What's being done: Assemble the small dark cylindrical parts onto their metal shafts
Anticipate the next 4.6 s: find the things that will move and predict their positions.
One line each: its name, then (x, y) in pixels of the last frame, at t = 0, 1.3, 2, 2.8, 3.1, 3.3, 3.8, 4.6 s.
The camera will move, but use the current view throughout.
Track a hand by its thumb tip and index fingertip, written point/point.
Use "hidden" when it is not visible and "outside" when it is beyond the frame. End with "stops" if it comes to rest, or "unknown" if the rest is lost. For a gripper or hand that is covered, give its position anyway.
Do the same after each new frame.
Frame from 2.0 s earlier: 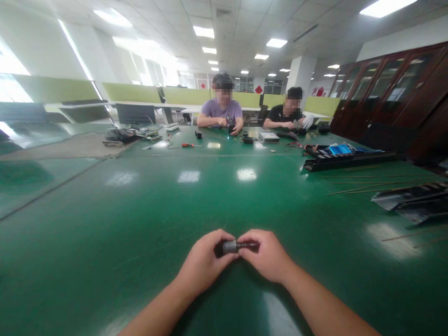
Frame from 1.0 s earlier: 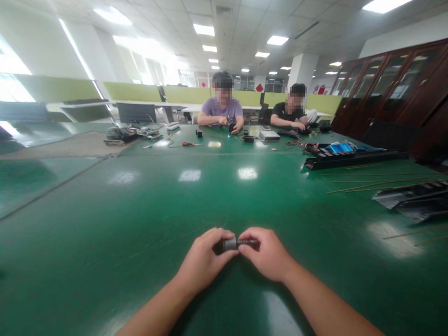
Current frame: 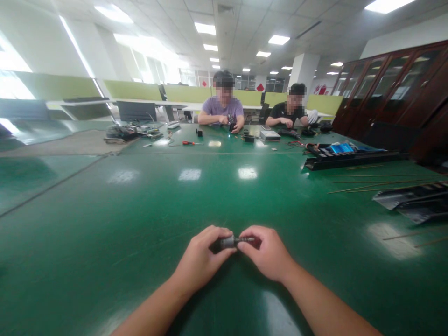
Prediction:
metal shaft with gray cylindrical housing: (227, 243) (227, 241) (227, 241) (226, 238) (225, 238) (224, 237) (223, 237) (221, 236)
small dark coil spring: (246, 240) (247, 238) (248, 238) (250, 237) (253, 236) (254, 235) stops
left hand: (233, 248)/(232, 239) (232, 247)/(232, 238) (232, 247)/(231, 237) (230, 244)/(230, 233) (229, 243)/(229, 233) (229, 243)/(228, 232) stops
right hand: (241, 245)/(239, 243) (241, 245)/(239, 243) (243, 244)/(241, 242) (244, 241)/(242, 240) (245, 240)/(243, 239) (246, 239)/(244, 239) stops

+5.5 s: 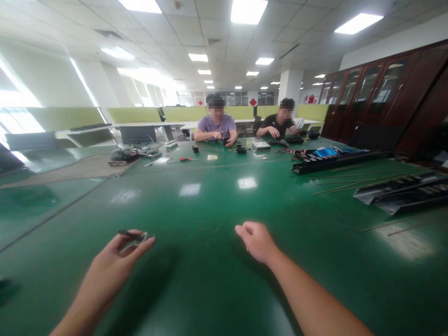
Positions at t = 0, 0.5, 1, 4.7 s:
right hand: (237, 226)/(245, 241) (232, 234)/(239, 245) (222, 268)/(223, 260) (223, 263)/(219, 249)

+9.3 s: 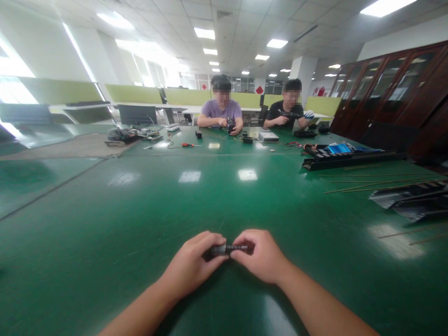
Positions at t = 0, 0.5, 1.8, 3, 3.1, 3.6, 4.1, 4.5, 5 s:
metal shaft with gray cylindrical housing: (220, 250) (218, 250) (217, 249) (213, 246) stops
left hand: (223, 255)/(225, 247) (223, 255)/(224, 247) (221, 253)/(221, 246) (216, 251)/(218, 243) stops

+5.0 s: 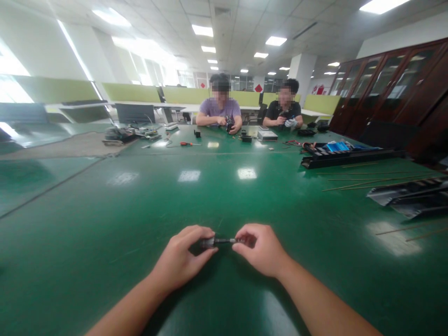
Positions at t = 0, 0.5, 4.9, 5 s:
right hand: (235, 247)/(236, 246) (234, 247)/(235, 245) (238, 245)/(244, 252) (238, 244)/(244, 251)

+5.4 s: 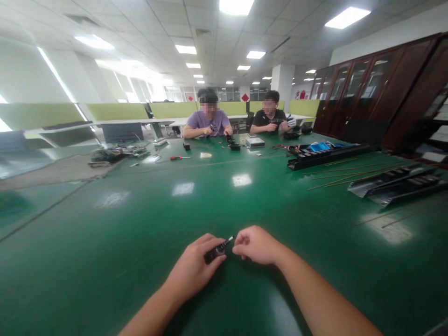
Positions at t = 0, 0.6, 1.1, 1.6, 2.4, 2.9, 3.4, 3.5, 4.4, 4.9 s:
left hand: (224, 254)/(230, 245) (220, 259)/(226, 251) stops
right hand: (234, 252)/(235, 251) (235, 265)/(231, 251) (232, 267)/(228, 254) (231, 256)/(228, 256) stops

